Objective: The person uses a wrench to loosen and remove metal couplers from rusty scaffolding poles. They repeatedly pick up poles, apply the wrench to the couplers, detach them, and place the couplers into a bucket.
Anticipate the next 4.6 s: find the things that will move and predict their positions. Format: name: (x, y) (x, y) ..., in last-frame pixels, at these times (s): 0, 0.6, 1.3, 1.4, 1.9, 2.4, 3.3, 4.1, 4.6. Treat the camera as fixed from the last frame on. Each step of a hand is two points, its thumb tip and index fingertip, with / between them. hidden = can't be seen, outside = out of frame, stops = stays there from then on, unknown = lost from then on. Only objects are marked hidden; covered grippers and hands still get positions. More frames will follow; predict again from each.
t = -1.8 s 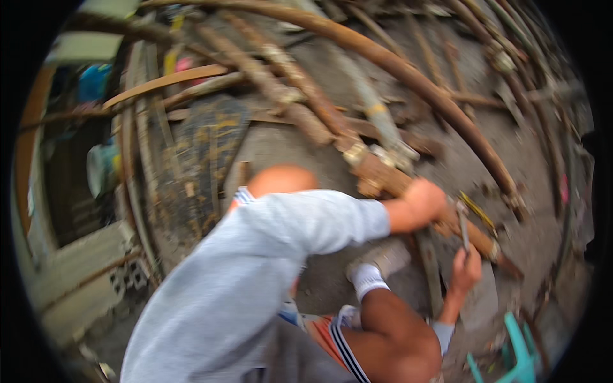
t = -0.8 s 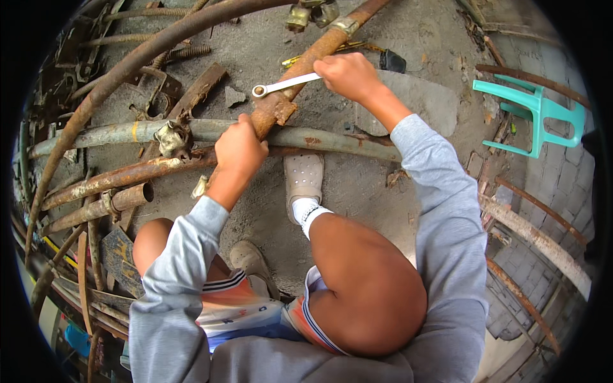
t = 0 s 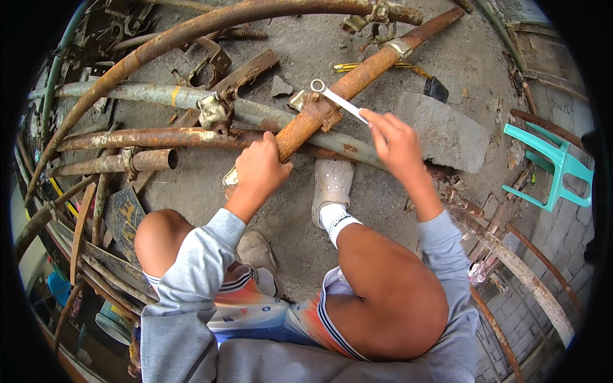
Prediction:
silver combination wrench: (347, 105) (352, 101) (349, 116) (357, 121) (351, 113) (347, 116) (341, 85) (313, 62) (300, 62)
right hand: (376, 125)/(367, 111) (377, 106)/(378, 103) (373, 124)/(388, 112) (405, 142)/(418, 132) (417, 118)/(408, 139) (403, 110)/(405, 128) (374, 44)/(394, 61) (296, 13)/(319, 12) (270, 14)/(281, 14)

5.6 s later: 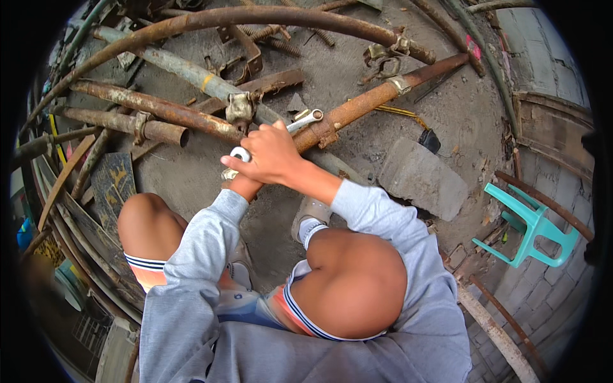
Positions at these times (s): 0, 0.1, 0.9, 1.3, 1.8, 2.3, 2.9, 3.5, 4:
silver combination wrench: (290, 128) (300, 132) (323, 148) (347, 145) (344, 132) (335, 138) (350, 102) (313, 109) (284, 131)
left hand: (289, 159)/(283, 141) (272, 175)/(269, 156) (283, 164)/(273, 151) (286, 165)/(283, 156) (289, 166)/(283, 153) (281, 165)/(273, 152) (281, 166)/(272, 150) (284, 169)/(274, 151) (266, 173)/(262, 156)
right hand: (225, 153)/(250, 140) (237, 177)/(258, 162) (318, 202)/(327, 192) (365, 171)/(370, 146) (357, 159)/(347, 140) (354, 163)/(350, 144) (359, 87)/(366, 85) (267, 70)/(239, 60) (243, 185)/(235, 174)

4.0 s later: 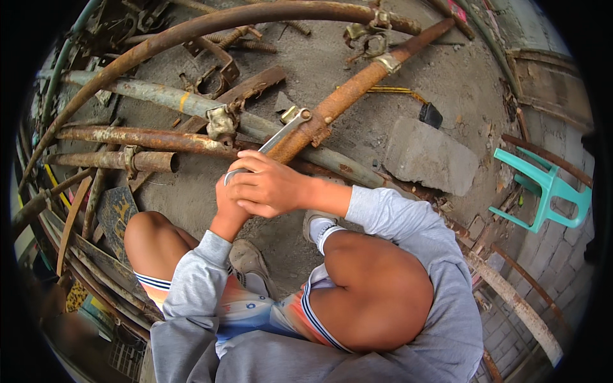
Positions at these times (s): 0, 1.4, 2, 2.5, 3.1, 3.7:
silver combination wrench: (273, 142) (303, 111) (296, 145) (333, 143) (295, 111) (330, 142)
short rusty scaffolding pole: (338, 101) (314, 123) (338, 100) (333, 103) stops
rusty metal coupler: (309, 126) (310, 126) (310, 123) (309, 123) (304, 114) (303, 121)
left hand: (266, 185)/(258, 169) (265, 191)/(251, 172) (259, 192)/(249, 175) (259, 192)/(247, 173) (262, 191)/(250, 170) (257, 193)/(246, 175)
right hand: (242, 204)/(231, 196) (221, 68)/(221, 59) (266, 210)/(280, 202) (345, 178)/(349, 172) (208, 128)/(215, 103) (357, 166)/(360, 153)

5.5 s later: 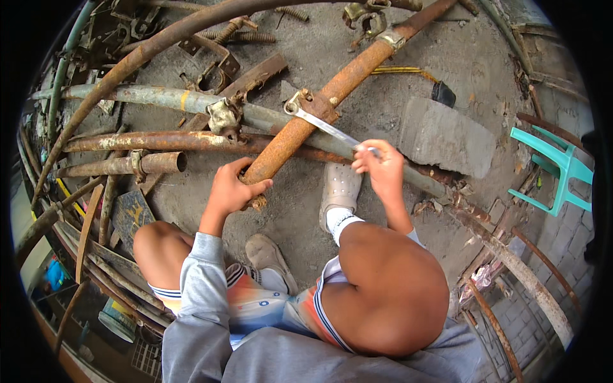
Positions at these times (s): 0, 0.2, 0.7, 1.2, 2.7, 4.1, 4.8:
silver combination wrench: (330, 129) (318, 150) (316, 136) (366, 116) (144, 323) (129, 378) (109, 349)
short rusty scaffolding pole: (340, 86) (339, 82) (339, 84) (333, 91) (346, 110) stops
rusty metal coupler: (311, 105) (313, 106) (313, 104) (295, 100) hidden hidden hidden
left hand: (270, 185)/(256, 168) (269, 180)/(256, 164) (271, 178)/(257, 162) (270, 181)/(257, 166) (149, 356)/(145, 331) (148, 380)/(147, 375) (169, 382)/(169, 379)
right hand: (380, 136)/(372, 138) (331, 177)/(332, 181) (325, 161)/(320, 165) (357, 141)/(349, 139) (157, 336)/(159, 332) (130, 381)/(133, 377) (112, 351)/(118, 353)

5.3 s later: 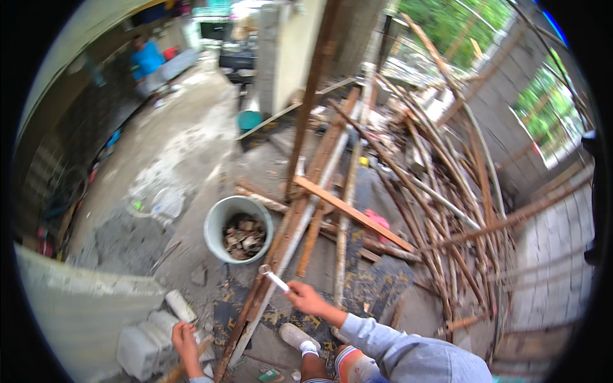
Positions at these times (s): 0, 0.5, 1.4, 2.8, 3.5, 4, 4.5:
silver combination wrench: (279, 282) (326, 297) hidden outside (444, 342) (450, 335) (444, 341)
left hand: (185, 326)/(184, 322) (194, 296)/(199, 304) (224, 292)/(224, 292) (428, 322)/(422, 322) (430, 333)/(431, 320) (431, 338)/(428, 326) (432, 337)/(433, 324)
right hand: (286, 292)/(285, 291) (336, 306)/(333, 298) (371, 350)/(371, 352) outside (445, 350)/(442, 350) (452, 342)/(450, 339) (446, 351)/(445, 344)

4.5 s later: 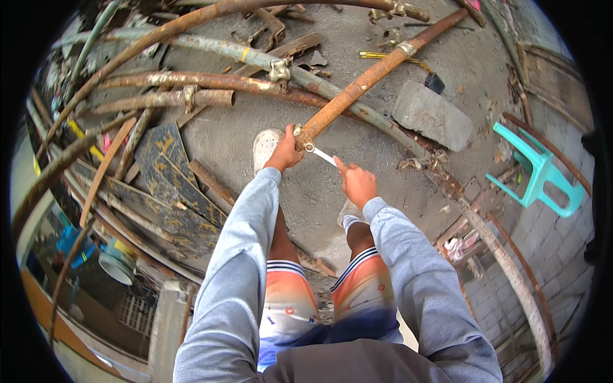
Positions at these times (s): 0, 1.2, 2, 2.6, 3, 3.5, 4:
silver combination wrench: (327, 158) (336, 133) (338, 125) (327, 119) (300, 103) (301, 107) (305, 108)
short rusty scaffolding pole: (372, 77) (363, 87) (388, 78) (375, 77) (356, 66) (347, 78) (359, 71)
left hand: (304, 153)/(292, 127) (301, 144)/(295, 128) (322, 120)/(329, 126) (291, 119)/(299, 117) (266, 107)/(277, 102) (270, 109)/(283, 105) (280, 105)/(288, 104)
right hand: (346, 176)/(336, 160) (356, 125)/(359, 125) (349, 112)/(352, 106) (336, 104)/(346, 100) (306, 83)/(318, 78) (291, 84)/(304, 75) (301, 89)/(312, 83)

